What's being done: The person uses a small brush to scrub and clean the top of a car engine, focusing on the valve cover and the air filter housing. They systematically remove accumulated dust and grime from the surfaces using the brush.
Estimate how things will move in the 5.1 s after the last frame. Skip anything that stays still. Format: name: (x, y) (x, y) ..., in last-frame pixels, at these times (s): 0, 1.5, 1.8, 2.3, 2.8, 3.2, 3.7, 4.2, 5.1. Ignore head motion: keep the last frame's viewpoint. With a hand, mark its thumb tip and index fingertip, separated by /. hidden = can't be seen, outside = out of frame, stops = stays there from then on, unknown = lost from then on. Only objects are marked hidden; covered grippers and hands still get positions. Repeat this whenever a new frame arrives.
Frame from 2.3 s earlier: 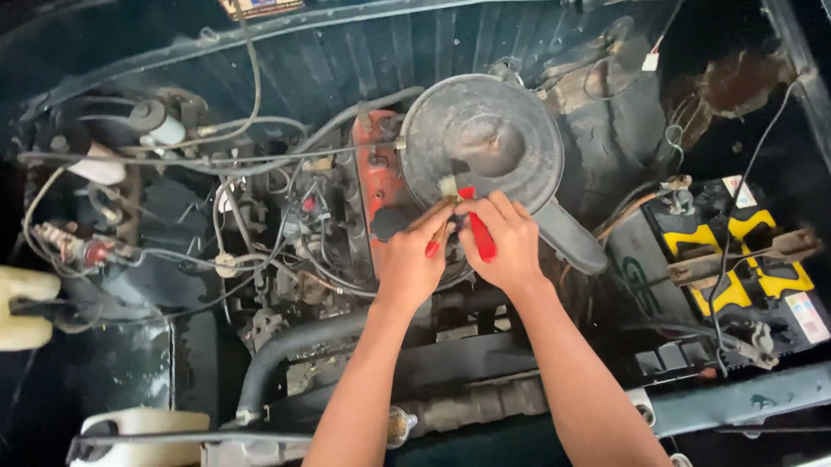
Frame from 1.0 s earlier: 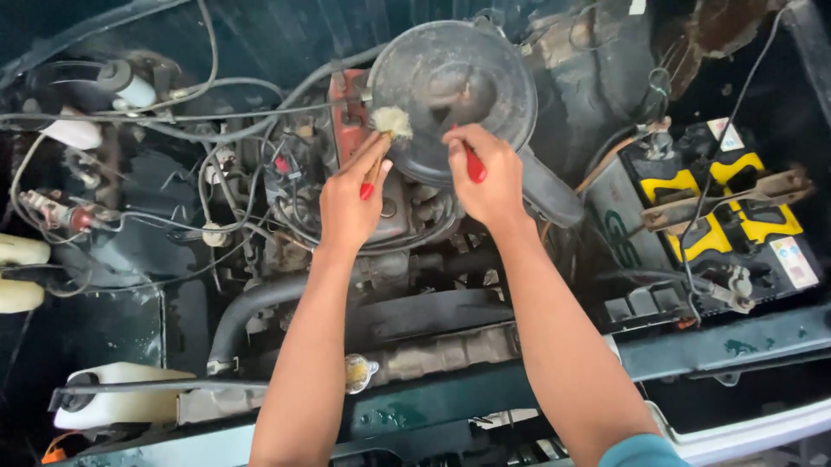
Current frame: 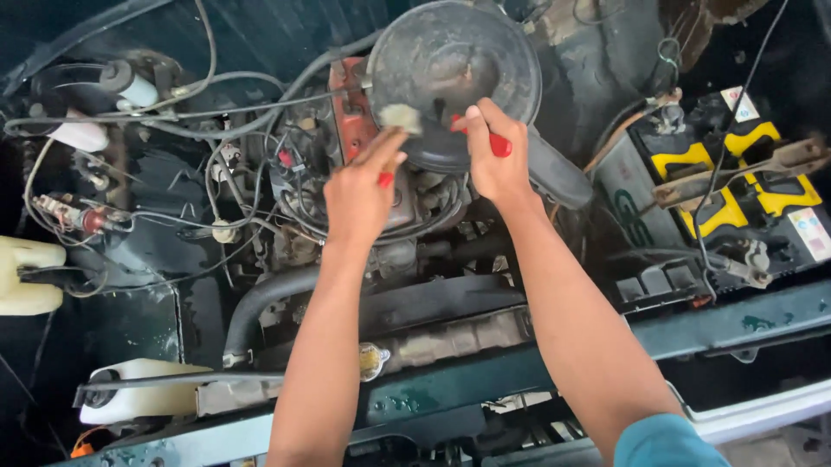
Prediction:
round pale-bristled brush with red-tipped wooden handle: (393, 143) (405, 143) (461, 169) (450, 168) (460, 168) (377, 104) (386, 102) (365, 92) (355, 88)
flat red-handled brush with dark bristles: (473, 131) (503, 93) (497, 104) (531, 109) (543, 94) (489, 114) (463, 123) (464, 125) (445, 14)
left hand: (403, 157)/(408, 135) (410, 155)/(417, 132) (460, 185)/(472, 164) (449, 183)/(464, 163) (452, 184)/(470, 160) (385, 96)/(379, 116) (395, 86)/(394, 80) (371, 96)/(369, 81) (366, 95)/(355, 73)
right hand: (479, 111)/(458, 136) (517, 78)/(490, 88) (499, 91)/(481, 104) (535, 78)/(507, 109) (556, 67)/(521, 97) (492, 91)/(474, 112) (464, 106)/(458, 129) (465, 110)/(458, 138) outside/(429, 20)

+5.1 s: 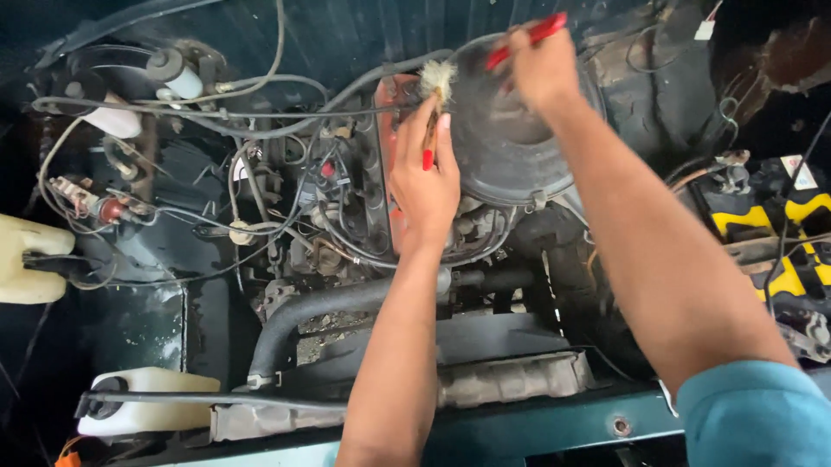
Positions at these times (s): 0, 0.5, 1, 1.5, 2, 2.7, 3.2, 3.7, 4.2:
round pale-bristled brush with red-tipped wooden handle: (434, 114) (443, 118) (443, 109) (448, 117) (464, 123) (460, 124) (463, 124) (468, 125) (476, 135)
flat red-handled brush with dark bristles: (515, 48) (514, 64) (537, 22) (520, 32) (534, 44) (618, 128) (618, 122) (573, 152) (518, 97)
left hand: (444, 123)/(436, 99) (454, 128)/(453, 106) (460, 116)/(451, 95) (462, 128)/(458, 106) (481, 133)/(474, 113) (481, 133)/(473, 112) (481, 135)/(472, 116) (484, 138)/(475, 118) (491, 143)/(484, 124)
right hand: (519, 33)/(498, 52) (515, 53)/(498, 75) (536, 10)/(529, 20) (518, 20)/(508, 29) (536, 44)/(521, 63) (622, 121)/(596, 135) (615, 114)/(609, 134) (572, 143)/(554, 151) (515, 98)/(509, 119)

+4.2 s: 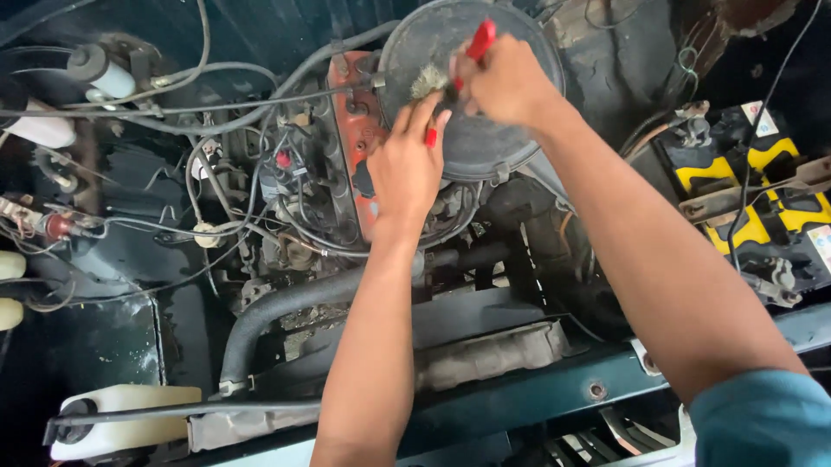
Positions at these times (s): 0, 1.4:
flat red-handled brush with dark bristles: (470, 62) (487, 55)
right hand: (467, 63)/(463, 87) (479, 57)/(492, 86)

